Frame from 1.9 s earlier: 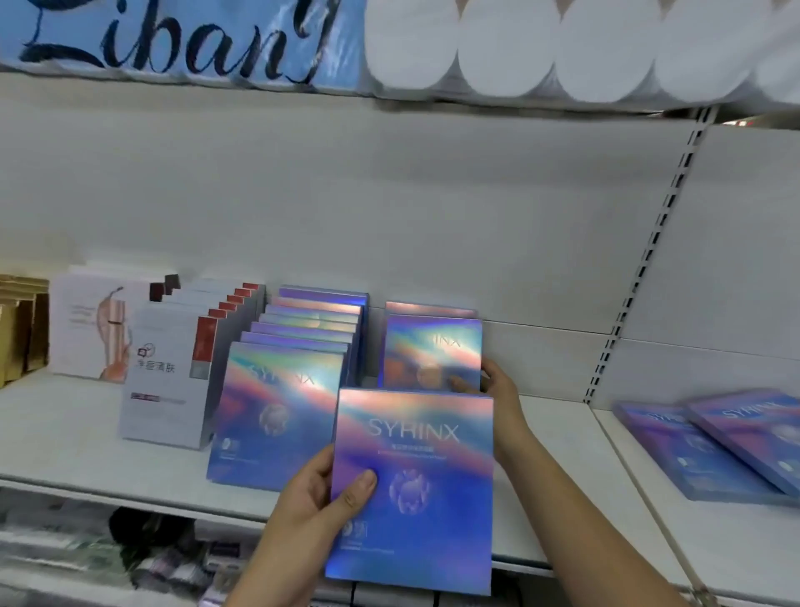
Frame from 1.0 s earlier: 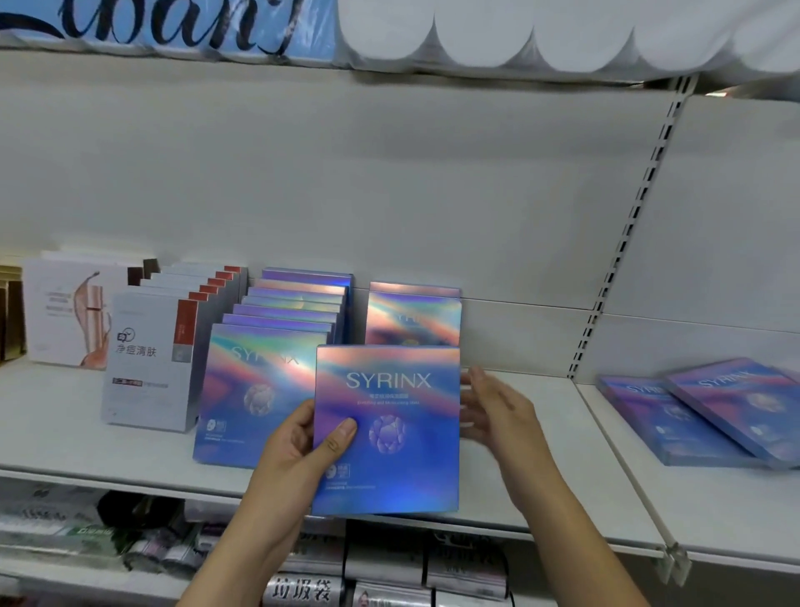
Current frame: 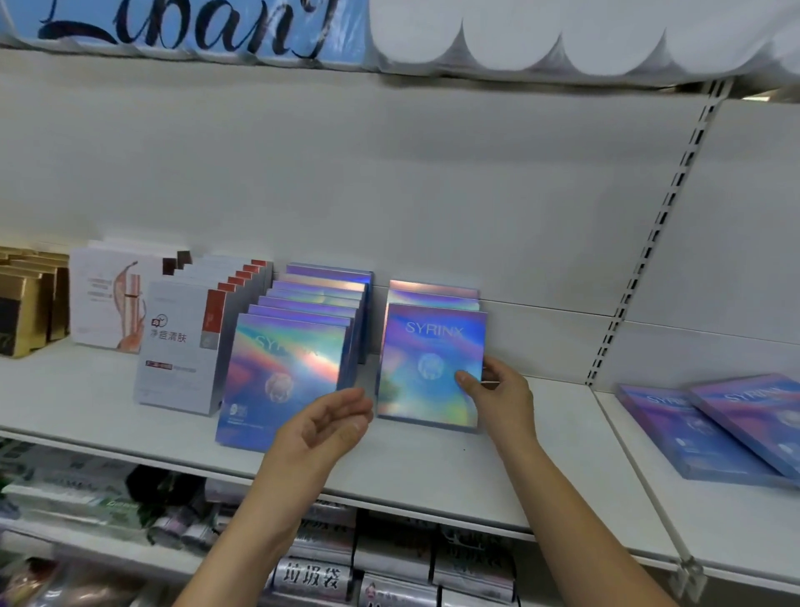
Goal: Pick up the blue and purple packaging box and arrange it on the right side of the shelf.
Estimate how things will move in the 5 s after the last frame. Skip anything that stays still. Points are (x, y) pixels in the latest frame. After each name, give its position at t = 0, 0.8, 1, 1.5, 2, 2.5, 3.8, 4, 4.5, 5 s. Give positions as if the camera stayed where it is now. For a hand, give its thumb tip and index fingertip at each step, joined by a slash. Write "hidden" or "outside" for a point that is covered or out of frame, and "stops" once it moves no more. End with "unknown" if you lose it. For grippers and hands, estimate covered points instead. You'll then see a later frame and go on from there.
blue-purple SYRINX box: (431, 367) (432, 313) stops
blue-purple SYRINX box: (765, 417) (765, 417) (765, 417) (765, 417) (771, 426) outside (566, 404) (499, 405) (446, 368) (434, 342)
blue-purple SYRINX box: (691, 434) (691, 434) (691, 434) (691, 434) (699, 435) (716, 424) (437, 411) (404, 424) (387, 435) (384, 432)
left hand: (359, 429)/(363, 399) (464, 435)/(464, 410) (556, 443)/(556, 418) (704, 425)/(668, 405) (713, 434)/(649, 441) (690, 412)/(649, 379) (400, 397)/(403, 382) (368, 403)/(370, 394) (347, 430)/(355, 405) (343, 426)/(348, 401)
right hand: (460, 374)/(466, 365) (548, 398)/(562, 380) (651, 433)/(664, 411) outside outside outside (593, 416)/(600, 389) (527, 414)/(532, 391) (467, 385)/(478, 371) (474, 371)/(485, 366)

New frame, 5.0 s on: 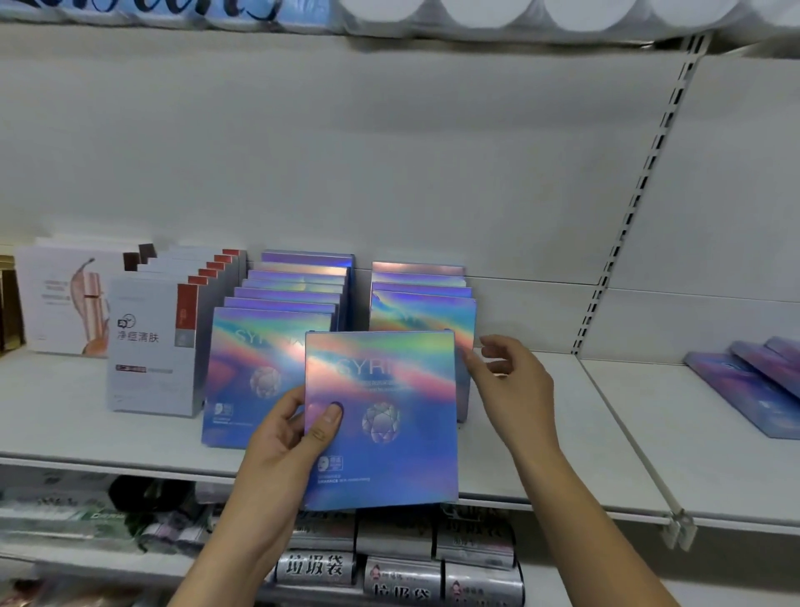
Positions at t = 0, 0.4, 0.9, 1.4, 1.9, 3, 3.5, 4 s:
blue-purple SYRINX box: (424, 323) (423, 303) (423, 303) (423, 303) (423, 303) hidden hidden hidden
blue-purple SYRINX box: (381, 419) (429, 410) (424, 369) (416, 367) stops
left hand: (338, 417)/(340, 391) (381, 407)/(360, 376) (376, 432)/(362, 396) (395, 430)/(382, 387) (618, 472)/(621, 431) outside outside outside/(734, 340)
right hand: (467, 349)/(477, 343) (473, 419)/(469, 390) (460, 376)/(467, 357) (480, 375)/(495, 348) (762, 506)/(786, 461) outside outside outside

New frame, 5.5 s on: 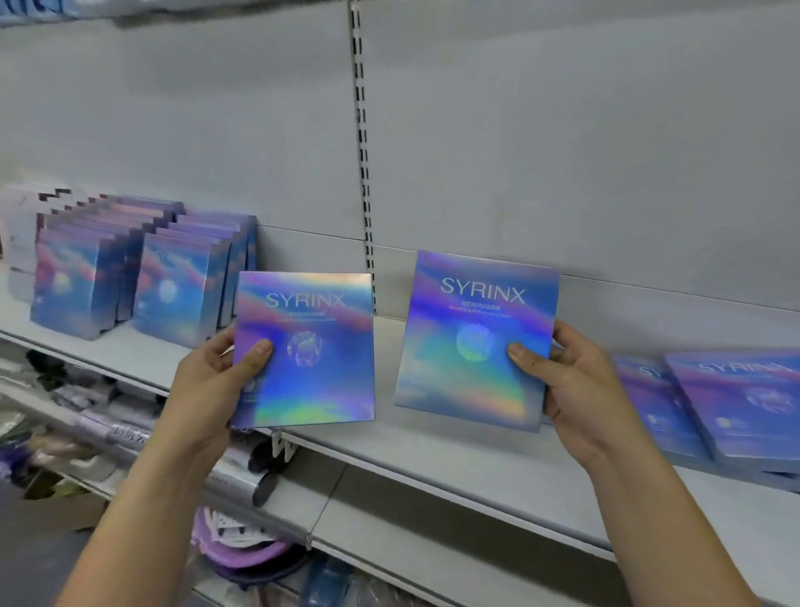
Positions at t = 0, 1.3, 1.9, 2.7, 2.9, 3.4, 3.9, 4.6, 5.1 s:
blue-purple SYRINX box: (476, 339) (171, 284) (167, 301) (142, 253) (142, 253) (142, 253) (142, 253) (142, 253) hidden
blue-purple SYRINX box: (305, 348) (25, 314) (29, 318) (65, 333) (119, 309) (137, 309) stops
left hand: (269, 347)/(271, 329) outside outside/(33, 294) (27, 322)/(62, 308) (14, 322)/(29, 302) outside/(4, 317) outside (103, 425)/(169, 375) (327, 540)/(390, 468)
right hand: (508, 351)/(512, 323) (179, 291)/(189, 269) (172, 305)/(203, 293) (89, 350)/(104, 328) (136, 326)/(157, 306) (154, 318)/(181, 306) (129, 313)/(169, 298) (131, 484)/(204, 444) outside

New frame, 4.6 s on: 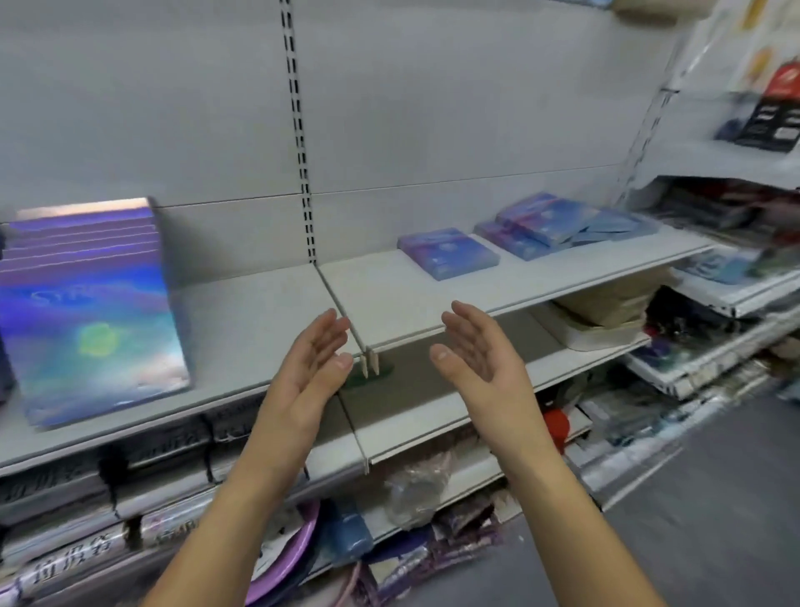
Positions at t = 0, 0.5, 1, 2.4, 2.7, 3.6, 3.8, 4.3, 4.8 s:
blue-purple SYRINX box: (548, 218) (548, 218) (548, 218) (538, 202) (511, 210) (369, 255) (326, 246) (277, 232) (257, 174)
blue-purple SYRINX box: (448, 253) (448, 253) (448, 253) (414, 250) (376, 249) (261, 338) (268, 335) (262, 330) (273, 310)
left hand: (344, 358)/(340, 310) (544, 296)/(518, 273) (491, 238)/(479, 225) (431, 234)/(413, 226) (387, 240)/(371, 226) (241, 332)/(227, 312) (255, 322)/(231, 313) (233, 326)/(209, 310) (239, 316)/(223, 291)
right hand: (433, 349)/(450, 304) (620, 301)/(623, 272) (589, 215)/(592, 201) (546, 198)/(543, 189) (518, 206)/(520, 198) (384, 253)/(380, 241) (345, 244)/(339, 232) (295, 227)/(303, 228) (324, 251)/(306, 267)

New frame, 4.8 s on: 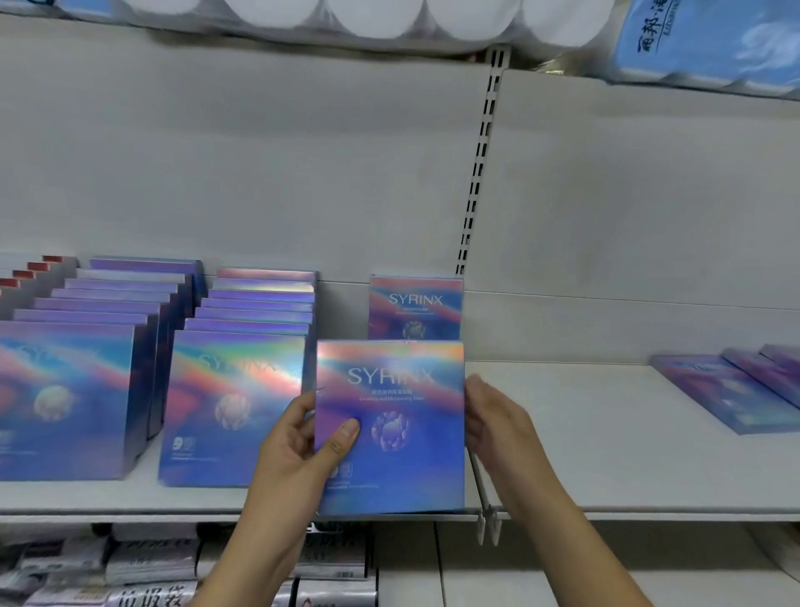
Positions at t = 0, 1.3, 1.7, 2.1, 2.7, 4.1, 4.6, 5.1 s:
blue-purple SYRINX box: (390, 427) (419, 344) (415, 333) stops
blue-purple SYRINX box: outside outside outside outside outside outside outside (782, 366)
blue-purple SYRINX box: (792, 397) (792, 397) (792, 397) (792, 397) (792, 397) (780, 394) outside (695, 383)
left hand: (355, 433)/(347, 402) (327, 457)/(320, 422) (368, 420)/(370, 379) (506, 433)/(495, 393) (789, 486)/(786, 444) outside/(734, 382) outside (674, 384)/(662, 368)
right hand: (465, 383)/(439, 390) (446, 349)/(456, 338) (457, 357)/(476, 332) (556, 435)/(582, 388) outside outside outside outside/(789, 339)

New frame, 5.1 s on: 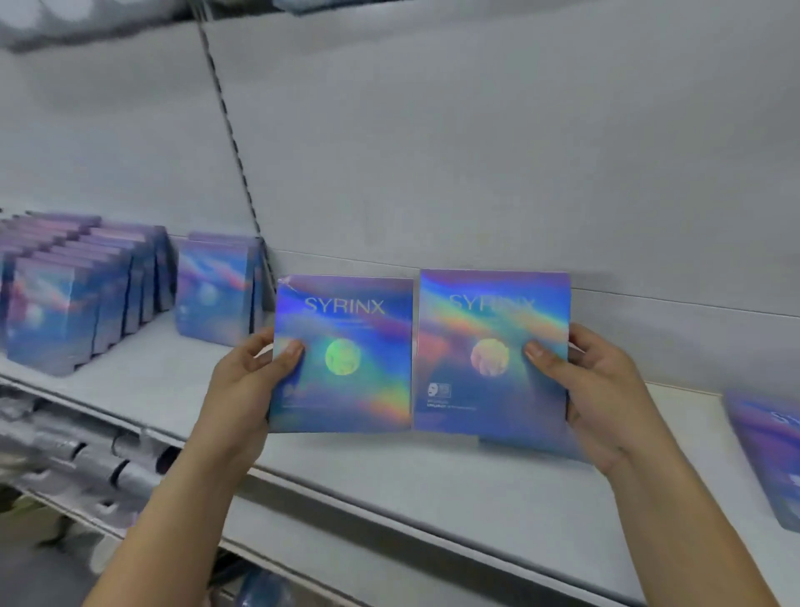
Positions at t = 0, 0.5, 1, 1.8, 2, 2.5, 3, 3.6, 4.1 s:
blue-purple SYRINX box: (491, 358) (273, 344) (230, 330) (217, 284) (219, 277) (166, 255) (166, 255) (166, 255) hidden
blue-purple SYRINX box: (341, 354) (149, 357) (115, 346) (67, 347) (95, 345) (160, 325) (226, 317) stops
left hand: (300, 348)/(306, 331) (79, 344)/(90, 330) (35, 330)/(62, 319) outside/(27, 309) outside/(53, 301) (58, 314)/(66, 292) (35, 321)/(48, 296) (157, 368)/(181, 349) (390, 451)/(411, 416)
right hand: (528, 354)/(523, 326) (269, 341)/(304, 320) (236, 323)/(250, 307) (216, 301)/(233, 294) (217, 300)/(244, 296) (125, 325)/(134, 301) (198, 314)/(212, 302) (247, 392)/(296, 382) (576, 606)/(632, 576)

